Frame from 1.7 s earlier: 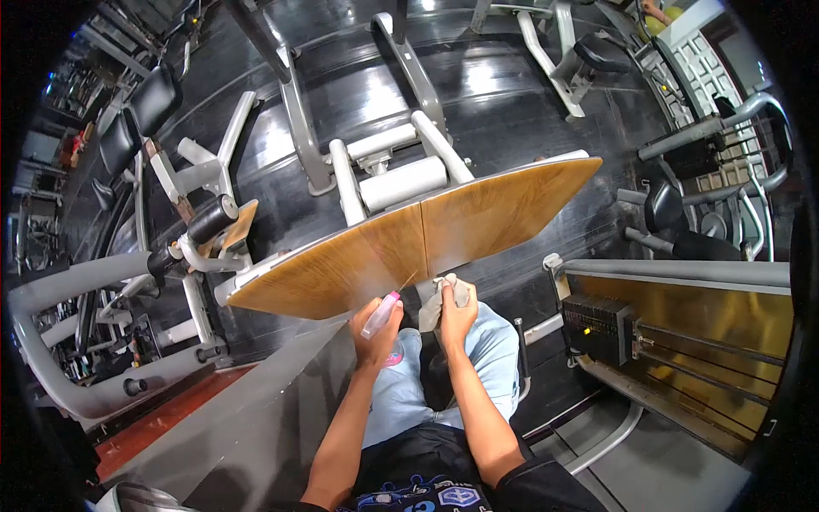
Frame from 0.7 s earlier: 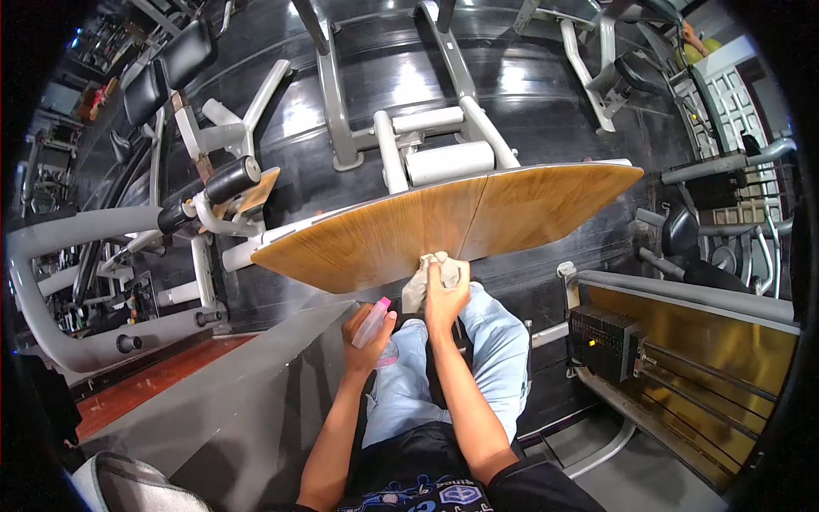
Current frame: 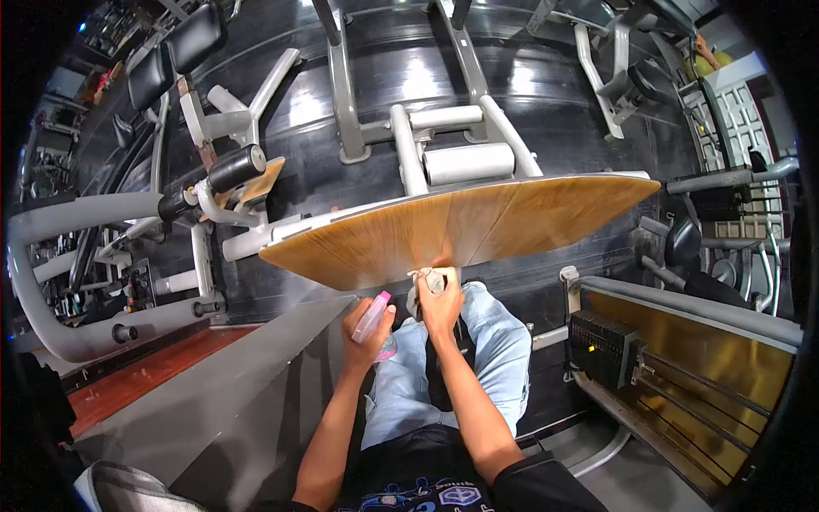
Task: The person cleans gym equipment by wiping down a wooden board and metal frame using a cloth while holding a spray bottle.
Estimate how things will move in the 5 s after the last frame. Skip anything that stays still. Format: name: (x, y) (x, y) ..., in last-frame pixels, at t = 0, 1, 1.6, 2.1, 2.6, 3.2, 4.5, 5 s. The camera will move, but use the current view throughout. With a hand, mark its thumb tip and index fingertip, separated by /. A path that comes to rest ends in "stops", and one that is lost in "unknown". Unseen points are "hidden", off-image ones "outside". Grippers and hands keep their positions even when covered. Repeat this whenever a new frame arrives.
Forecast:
clear spray bottle with pink nozzle: (375, 326) (354, 335) (344, 344) (337, 345) (324, 349) (340, 334) (330, 340) (342, 335)
beige cleaning cloth: (425, 288) (387, 293) (375, 301) (362, 304) (345, 308) (389, 308) (374, 307) (387, 303)
left hand: (391, 308)/(381, 317) (363, 316)/(360, 324) (352, 327)/(350, 335) (341, 327)/(340, 332) (325, 331)/(325, 338) (342, 313)/(340, 325) (336, 323)/(334, 331) (352, 321)/(347, 330)
right hand: (420, 275)/(433, 276) (380, 280)/(395, 281) (374, 285)/(386, 286) (355, 288)/(368, 292) (344, 290)/(352, 293) (384, 296)/(391, 291) (374, 291)/(385, 293) (386, 290)/(396, 289)

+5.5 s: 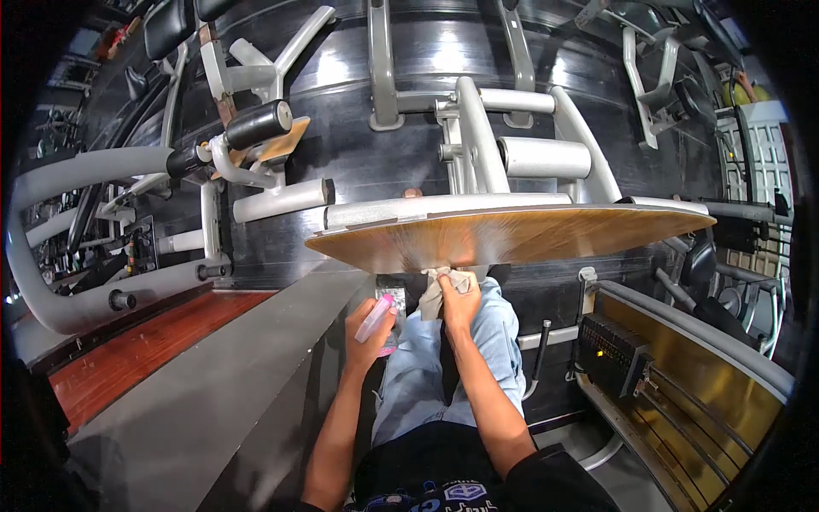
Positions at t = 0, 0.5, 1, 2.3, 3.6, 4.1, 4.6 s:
clear spray bottle with pink nozzle: (379, 325) (384, 322) (397, 318) (417, 320) (437, 316) (463, 308) (486, 298)
beige cleaning cloth: (439, 289) (446, 287) (460, 285) (491, 276) (541, 269) (552, 265) (551, 266)
left hand: (393, 310)/(383, 321) (396, 307)/(383, 318) (411, 307)/(398, 315) (436, 313)/(423, 315) (458, 307)/(445, 313) (486, 301)/(469, 308) (505, 292)/(496, 295)
right hand: (442, 273)/(449, 276) (448, 273)/(459, 274) (470, 267)/(478, 270) (506, 263)/(514, 264) (559, 256)/(561, 256) (569, 255)/(571, 257) (567, 257)/(570, 258)

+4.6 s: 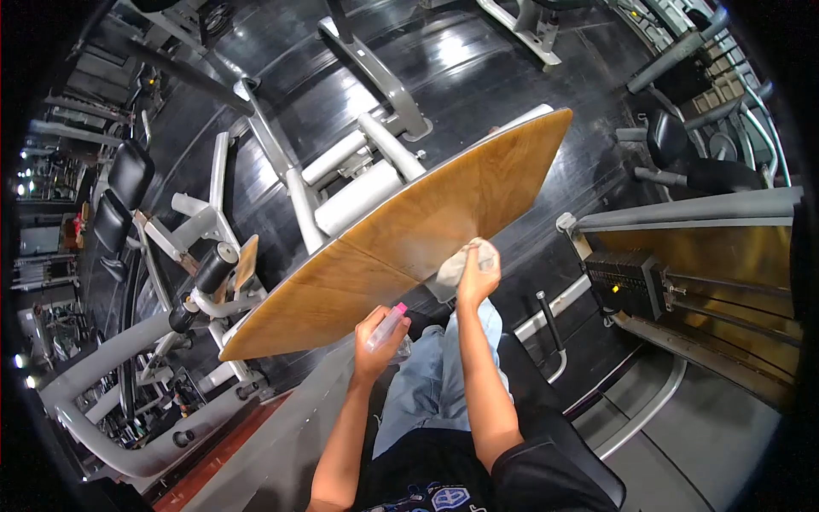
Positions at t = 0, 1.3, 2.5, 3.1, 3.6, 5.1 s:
clear spray bottle with pink nozzle: (389, 332) (422, 303) (446, 287) (461, 275) (475, 266) (350, 359)
beige cleaning cloth: (462, 262) (484, 251) (507, 238) (518, 227) (520, 225) (556, 266)
left hand: (404, 318)/(399, 324) (440, 291)/(433, 298) (463, 281)/(458, 284) (483, 270)/(472, 273) (495, 265)/(488, 264) (359, 318)/(365, 317)
right hand: (473, 246)/(479, 244) (489, 240)/(494, 238) (510, 225)/(515, 223) (524, 214)/(529, 214) (529, 211)/(533, 212) (572, 252)/(556, 234)

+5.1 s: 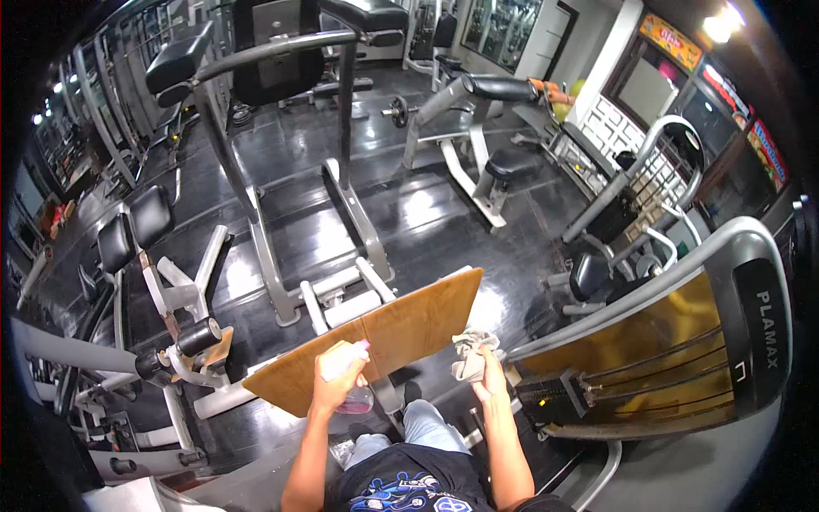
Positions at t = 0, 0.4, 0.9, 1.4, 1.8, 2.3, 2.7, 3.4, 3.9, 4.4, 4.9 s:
clear spray bottle with pink nozzle: (353, 381) (306, 367) (340, 337) (389, 358) (383, 352) (390, 344) (422, 334) (455, 273) (419, 242) (377, 269) (366, 292)
beige cleaning cloth: (471, 355) (465, 305) (409, 236) (381, 275) (379, 281) (380, 280) (390, 283) (383, 221) (363, 238) (334, 237) (317, 276)
left hand: (364, 358)/(366, 358) (328, 333)/(329, 336) (347, 294)/(349, 295) (374, 319)/(372, 318) (363, 320)/(362, 320) (365, 320)/(364, 318) (398, 311)/(393, 308) (408, 249)/(412, 259) (385, 243)/(375, 255) (349, 286)/(350, 289) (343, 308)/(351, 307)
right hand: (480, 345)/(471, 337) (474, 289)/(457, 284) (404, 229)/(391, 220) (374, 266)/(365, 260) (368, 273)/(361, 269) (369, 272)/(360, 268) (382, 281)/(371, 277) (372, 219)/(361, 228) (335, 226)/(348, 254) (317, 226)/(322, 250) (303, 272)/(291, 290)

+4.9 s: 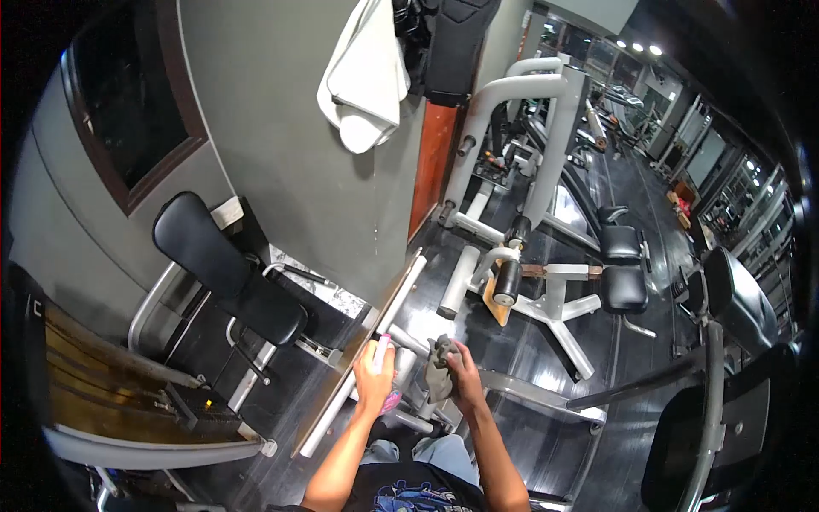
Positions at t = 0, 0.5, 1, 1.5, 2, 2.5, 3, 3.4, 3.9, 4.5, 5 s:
clear spray bottle with pink nozzle: (384, 376) (390, 369) (395, 371) (387, 376) (378, 367) (398, 350) (397, 356) (397, 354) (396, 355) (398, 355) (397, 363)
beige cleaning cloth: (440, 367) (444, 354) (427, 312) (394, 335) (400, 332) (406, 323) (420, 293) (429, 291) (431, 278) (425, 288) (413, 317)
left hand: (391, 347)/(388, 356) (389, 337)/(387, 348) (393, 336)/(392, 344) (382, 350)/(382, 355) (385, 351)/(380, 353) (398, 332)/(398, 331) (393, 331)/(392, 326) (393, 329)/(392, 327) (390, 332)/(390, 329) (390, 330)/(390, 328) (387, 338)/(387, 334)
right hand: (451, 356)/(450, 341) (444, 343)/(443, 330) (421, 307)/(421, 292) (389, 337)/(387, 326) (392, 335)/(387, 323) (402, 327)/(398, 317) (415, 296)/(414, 287) (425, 281)/(426, 272) (428, 266)/(421, 267) (425, 270)/(424, 276) (413, 303)/(412, 303)

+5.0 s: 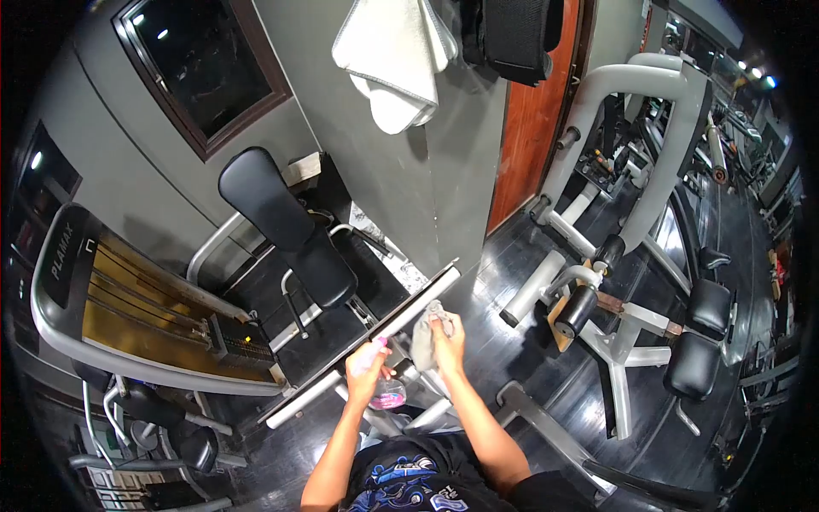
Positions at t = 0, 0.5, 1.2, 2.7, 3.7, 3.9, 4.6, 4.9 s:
clear spray bottle with pink nozzle: (384, 379) (365, 399) (360, 400) (365, 384) (321, 409) (319, 410) (316, 415) (293, 429)
beige cleaning cloth: (429, 333) (417, 332) (387, 363) (429, 317) (362, 372) (361, 369) (342, 391) (336, 388)
left hand: (382, 350)/(387, 344) (361, 372)/(366, 372) (353, 373)/(358, 374) (366, 358)/(370, 360) (315, 377)/(321, 375) (316, 377)/(321, 371) (309, 381)/(315, 373) (277, 399)/(283, 391)
right hand: (433, 317)/(435, 316) (428, 312)/(430, 315) (389, 345)/(400, 342) (430, 296)/(437, 295) (360, 349)/(371, 345) (365, 347)/(375, 345) (340, 368)/(346, 366) (338, 369)/(347, 367)

